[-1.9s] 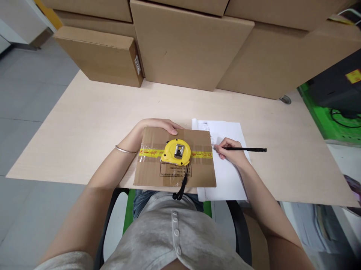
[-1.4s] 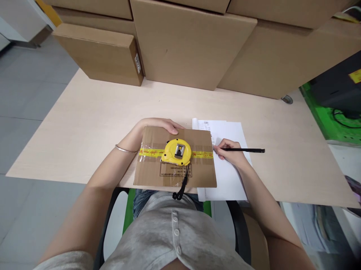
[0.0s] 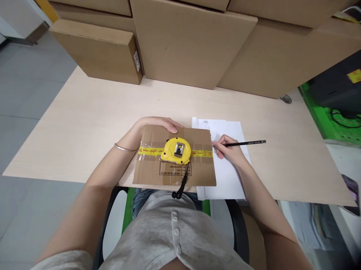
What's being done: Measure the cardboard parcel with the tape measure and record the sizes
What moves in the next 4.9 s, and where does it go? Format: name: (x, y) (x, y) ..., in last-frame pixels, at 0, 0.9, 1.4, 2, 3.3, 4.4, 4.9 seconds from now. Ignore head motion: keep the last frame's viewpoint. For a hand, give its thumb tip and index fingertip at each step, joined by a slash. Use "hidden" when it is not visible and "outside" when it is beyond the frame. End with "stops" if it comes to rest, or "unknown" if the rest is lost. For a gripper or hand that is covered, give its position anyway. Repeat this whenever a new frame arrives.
yellow tape measure: (177, 151) (177, 151) (177, 151) (177, 151) (163, 147) (234, 151) (174, 142)
black pen: (241, 143) (240, 145) (240, 146) (222, 135) stops
left hand: (175, 134)/(188, 134) (177, 134)/(189, 136) (177, 134)/(190, 136) (180, 129)/(189, 134) (143, 149)/(154, 136) (142, 149)/(152, 136) (141, 155)/(148, 126)
right hand: (212, 141)/(220, 146) (210, 147)/(221, 150) (211, 148)/(221, 151) (215, 141)/(225, 153) (161, 157)/(148, 136) (230, 159)/(227, 143) (172, 154)/(173, 134)

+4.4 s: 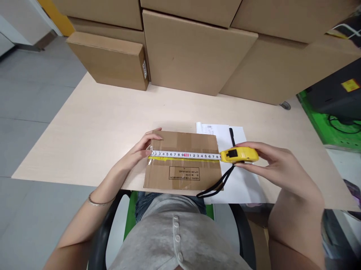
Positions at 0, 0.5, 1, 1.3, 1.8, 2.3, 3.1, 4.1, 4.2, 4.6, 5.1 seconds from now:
small SF cardboard parcel with yellow tape: (183, 161) (183, 161) (192, 153) (199, 146) (196, 157) (194, 151) (196, 150) (193, 154) (187, 155) (192, 159) (193, 158)
yellow tape measure: (240, 155) (182, 145) (250, 147) (325, 155) (176, 133) (215, 144) (263, 146) (260, 137) (247, 137) (222, 122) (192, 114)
left hand: (151, 152)/(160, 140) (150, 159)/(156, 130) unknown
right hand: (237, 163)/(233, 147) (182, 157)/(183, 139) (247, 146)/(239, 136) (313, 161)/(317, 132) (166, 150)/(159, 127) (203, 156)/(198, 138) (251, 156)/(249, 140) (243, 140)/(252, 122) (232, 140)/(239, 123) (208, 130)/(210, 110) (182, 126)/(182, 109)

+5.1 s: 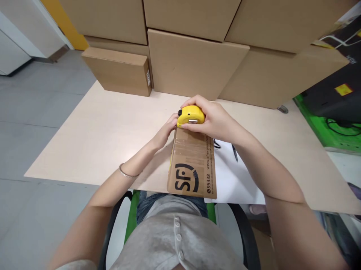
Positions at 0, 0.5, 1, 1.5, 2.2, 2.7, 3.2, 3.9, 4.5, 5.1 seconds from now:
small SF cardboard parcel with yellow tape: (193, 157) (195, 158) (189, 156) (167, 150) (182, 163) stops
yellow tape measure: (191, 116) (233, 124) (229, 119) (221, 116) (185, 161) (186, 168) stops
black pen: (235, 151) (235, 151) (235, 151) (235, 151) (235, 151) (233, 147) (233, 145) (245, 151) (244, 155) (248, 150)
left hand: (177, 118)/(186, 117) (182, 123)/(187, 119) (181, 134)/(184, 118) (156, 126)/(161, 115) (184, 145)/(194, 143) (186, 143)/(196, 139) (203, 162)/(207, 141) (195, 148)/(197, 147) stops
right hand: (182, 127)/(182, 111) (223, 134)/(226, 118) (218, 130)/(220, 115) (207, 125)/(211, 104) (174, 172)/(172, 150) (214, 131)/(216, 135) (229, 148)/(233, 156) (219, 143)/(225, 150) (216, 153)/(224, 157) (219, 147)/(227, 154)

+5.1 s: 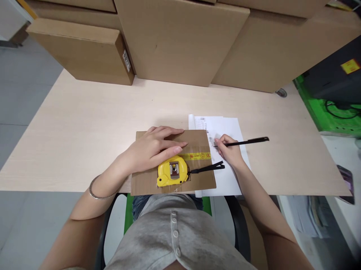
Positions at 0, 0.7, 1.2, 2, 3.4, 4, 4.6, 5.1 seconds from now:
yellow tape measure: (173, 171) (173, 171) (173, 171) (173, 171) (173, 171) (174, 173) (129, 162) (206, 152)
black pen: (243, 143) (238, 146) (237, 147) (238, 147) (222, 134) (214, 137) stops
left hand: (181, 148)/(187, 145) (181, 148)/(187, 145) (181, 148)/(187, 145) (180, 147)/(187, 145) (162, 138)/(179, 129) (125, 141)/(140, 128) (129, 144)/(147, 132) (139, 157)/(150, 143)
right hand: (212, 140)/(220, 147) (209, 141)/(218, 147) (209, 142)/(218, 148) (209, 142)/(219, 147) (219, 140)/(224, 152) (174, 189)/(170, 158) (132, 168)/(110, 154) (206, 161)/(196, 143)

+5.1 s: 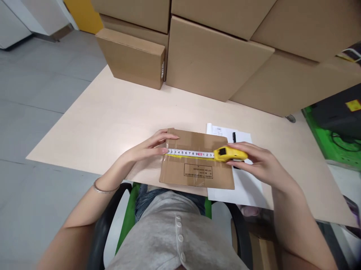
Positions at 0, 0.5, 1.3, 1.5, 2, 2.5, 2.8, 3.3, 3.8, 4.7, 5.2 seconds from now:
small SF cardboard parcel with yellow tape: (197, 159) (198, 159) (198, 159) (198, 159) (212, 146) (212, 153) (210, 150) (211, 147) (210, 148) (217, 166) (208, 163)
yellow tape measure: (231, 154) (248, 159) (251, 136) (255, 143) (320, 153) (191, 130) (203, 135) (271, 150) (232, 142) (214, 103) (208, 119)
left hand: (168, 150)/(178, 139) (167, 149)/(177, 139) (166, 140)/(171, 128) (167, 136)/(175, 137) (171, 163)/(182, 126) (158, 120)/(182, 125) (172, 133)/(180, 126) (172, 134)/(179, 126) (168, 138)/(177, 128) (201, 139)/(201, 113) (194, 117)/(201, 120)
right hand: (228, 163)/(224, 145) (247, 167)/(245, 151) (242, 144)/(243, 132) (254, 139)/(244, 137) (308, 158)/(317, 138) (187, 143)/(179, 118) (203, 144)/(192, 124) (266, 160)/(271, 140) (230, 155)/(224, 129) (207, 112)/(214, 85) (205, 131)/(202, 109)

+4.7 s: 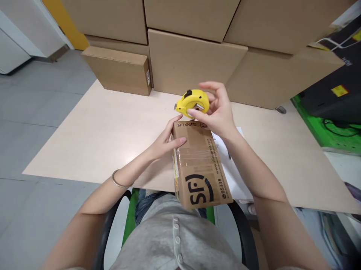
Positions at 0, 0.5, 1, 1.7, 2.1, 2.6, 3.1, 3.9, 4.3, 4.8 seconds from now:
small SF cardboard parcel with yellow tape: (200, 164) (192, 162) (194, 159) (196, 158) (191, 159) (164, 153) (179, 159) (183, 158) stops
yellow tape measure: (192, 103) (189, 119) (230, 125) (231, 127) (200, 121) (231, 125) (173, 161) (181, 158) stops
black pen: (230, 154) (230, 154) (230, 154) (230, 154) (230, 154) (230, 154) (230, 154) (227, 142) (244, 148) (242, 147)
left hand: (184, 139)/(184, 114) (175, 118)/(185, 121) (179, 122)/(187, 122) (178, 122)/(187, 122) (175, 138)/(177, 108) (154, 137)/(161, 120) (183, 128)/(187, 124) (156, 116)/(174, 122) (164, 136)/(173, 131) (165, 136)/(172, 132)
right hand: (185, 113)/(189, 87) (185, 131)/(180, 110) (227, 136)/(227, 115) (228, 137)/(228, 115) (196, 132)/(195, 109) (222, 137)/(232, 107) (169, 173)/(176, 151) (226, 144)/(235, 153) (220, 142)/(227, 147) (214, 147)/(224, 151)

